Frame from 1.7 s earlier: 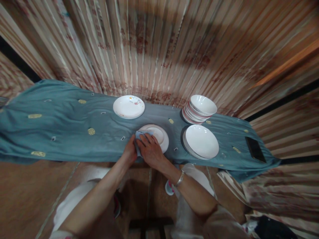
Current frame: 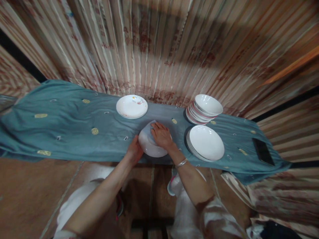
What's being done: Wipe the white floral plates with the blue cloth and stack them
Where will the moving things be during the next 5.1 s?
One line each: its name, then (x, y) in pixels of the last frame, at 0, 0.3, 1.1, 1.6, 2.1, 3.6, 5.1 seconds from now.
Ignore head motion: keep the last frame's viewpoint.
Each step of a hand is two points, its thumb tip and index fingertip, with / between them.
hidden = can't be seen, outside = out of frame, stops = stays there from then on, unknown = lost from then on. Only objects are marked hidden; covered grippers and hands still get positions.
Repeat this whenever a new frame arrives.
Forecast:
light blue cloth: (150, 130) (154, 131) (160, 135) (162, 139) (162, 141) (152, 143) (147, 142)
right hand: (152, 130)/(151, 125) (157, 130)/(157, 125) (163, 135)/(164, 129) (165, 141)/(167, 135) (165, 144)/(168, 141) (154, 143)/(156, 141) (148, 154)/(145, 144)

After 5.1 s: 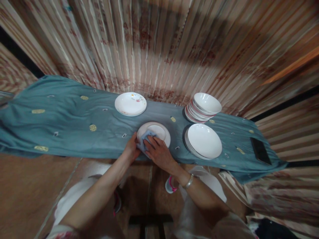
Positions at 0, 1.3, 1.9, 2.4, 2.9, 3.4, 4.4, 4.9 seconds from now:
light blue cloth: (145, 139) (164, 138) (172, 132) (166, 132) (154, 125) (140, 128) (144, 152) (165, 145)
white plate: (154, 137) (159, 127) (153, 135) (153, 138) stops
left hand: (138, 133)/(143, 132) (154, 138)/(155, 130) (149, 150)/(158, 146) (153, 155)/(153, 141) (135, 138)/(135, 136) (130, 137)/(133, 136) (136, 141)/(133, 137) (141, 143)/(137, 137)
right hand: (146, 151)/(143, 141) (167, 136)/(162, 132) (174, 133)/(170, 128) (170, 131)/(166, 128) (156, 125)/(153, 124) (143, 131)/(136, 129) (153, 156)/(144, 160) (171, 148)/(164, 150)

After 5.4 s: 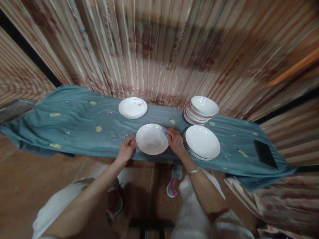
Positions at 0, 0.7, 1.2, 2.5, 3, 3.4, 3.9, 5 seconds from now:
light blue cloth: (165, 133) (166, 138) (172, 154) (224, 156) (222, 158) (226, 157) (155, 152) (137, 129)
white plate: (152, 139) (152, 139) (152, 139) (204, 137) (203, 140) stops
left hand: (140, 142)/(138, 137) (140, 143)/(137, 137) (140, 143)/(138, 137) (186, 135)/(188, 128) (186, 140)/(188, 132) (186, 139)/(182, 129) (152, 138)/(149, 131) (129, 125)/(130, 123)
right hand: (170, 135)/(164, 133) (169, 134)/(169, 137) (169, 147)/(167, 144) (224, 149)/(219, 150) (223, 150)/(218, 153) (228, 144)/(222, 147) (154, 142)/(151, 144) (137, 120)/(137, 121)

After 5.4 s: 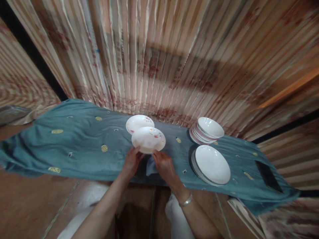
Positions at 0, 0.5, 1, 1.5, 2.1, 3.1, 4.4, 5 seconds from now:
light blue cloth: (152, 166) (168, 168) (158, 152) (156, 145) (142, 145) (161, 143) (143, 148) (146, 168)
white floral plate: (149, 139) (158, 152) stops
left hand: (141, 145)/(141, 144) (152, 156)/(152, 153) (145, 152)/(145, 147) (143, 153)/(144, 148) (143, 154)/(145, 151) (142, 153)/(144, 148) (141, 151)/(144, 150) (142, 150)/(145, 148)
right hand: (153, 155)/(151, 151) (171, 157)/(168, 152) (162, 154)/(159, 147) (160, 148)/(157, 145) (143, 155)/(143, 143) (165, 146)/(163, 140) (145, 158)/(140, 148) (151, 169)/(144, 166)

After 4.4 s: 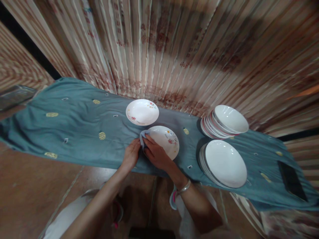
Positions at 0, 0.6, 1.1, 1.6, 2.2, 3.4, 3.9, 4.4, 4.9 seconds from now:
light blue cloth: (144, 138) (146, 160) (158, 163) (172, 155) (172, 140) (157, 134) (150, 145) (161, 153) (166, 143)
right hand: (146, 149)/(140, 138) (151, 162)/(144, 157) (163, 164)/(156, 164) (177, 157)/(170, 158) (180, 145)/(172, 144) (159, 143)/(152, 135) (152, 155)/(145, 153) (166, 157)/(162, 161) (170, 147)/(164, 148)

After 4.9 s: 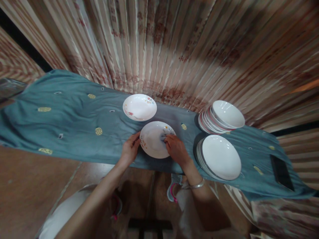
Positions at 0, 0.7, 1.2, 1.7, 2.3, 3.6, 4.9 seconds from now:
light blue cloth: (164, 138) (162, 132) (155, 134) (155, 149) (167, 140) (146, 132) (169, 144)
left hand: (141, 139)/(144, 133) (141, 139)/(143, 133) (141, 139)/(143, 133) (141, 139)/(143, 133) (141, 139)/(143, 133) (140, 139)/(143, 133) (155, 152)/(157, 143)
right hand: (168, 142)/(162, 143) (161, 141)/(156, 134) (155, 147)/(148, 140) (160, 154)/(153, 156) (170, 144)/(166, 146) (147, 143)/(140, 135) (175, 141)/(169, 142)

